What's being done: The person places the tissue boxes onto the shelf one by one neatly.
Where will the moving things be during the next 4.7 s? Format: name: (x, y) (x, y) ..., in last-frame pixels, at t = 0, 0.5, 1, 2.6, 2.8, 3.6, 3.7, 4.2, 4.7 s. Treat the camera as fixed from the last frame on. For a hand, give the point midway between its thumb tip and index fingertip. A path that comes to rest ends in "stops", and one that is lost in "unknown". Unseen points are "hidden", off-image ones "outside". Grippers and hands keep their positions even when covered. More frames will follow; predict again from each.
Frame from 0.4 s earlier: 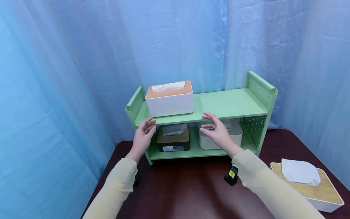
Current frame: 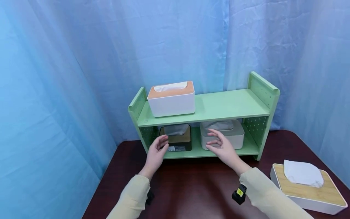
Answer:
white tissue box with bamboo lid: (308, 187) (308, 187) (308, 187) (306, 186) (306, 186) (287, 186) (282, 185) (265, 183) (248, 181)
left hand: (171, 139) (181, 155) (190, 168) (210, 170) (215, 168) (221, 170) (221, 170) (225, 174) (230, 180)
right hand: (209, 137) (221, 155) (233, 168) (313, 177) (312, 180) (292, 177) (287, 176) (272, 177) (256, 179)

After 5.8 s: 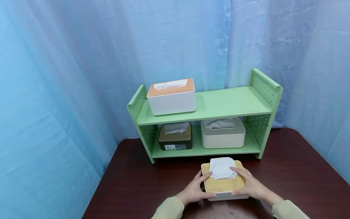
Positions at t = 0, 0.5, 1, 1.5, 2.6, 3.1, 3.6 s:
white tissue box with bamboo lid: (224, 179) (223, 181) (223, 182) (222, 182) (223, 170) (226, 154) hidden
left hand: (216, 182) (213, 183) (213, 183) (212, 185) (211, 175) (213, 158) unknown
right hand: (233, 179) (238, 180) (238, 181) (236, 181) (238, 172) (244, 155) unknown

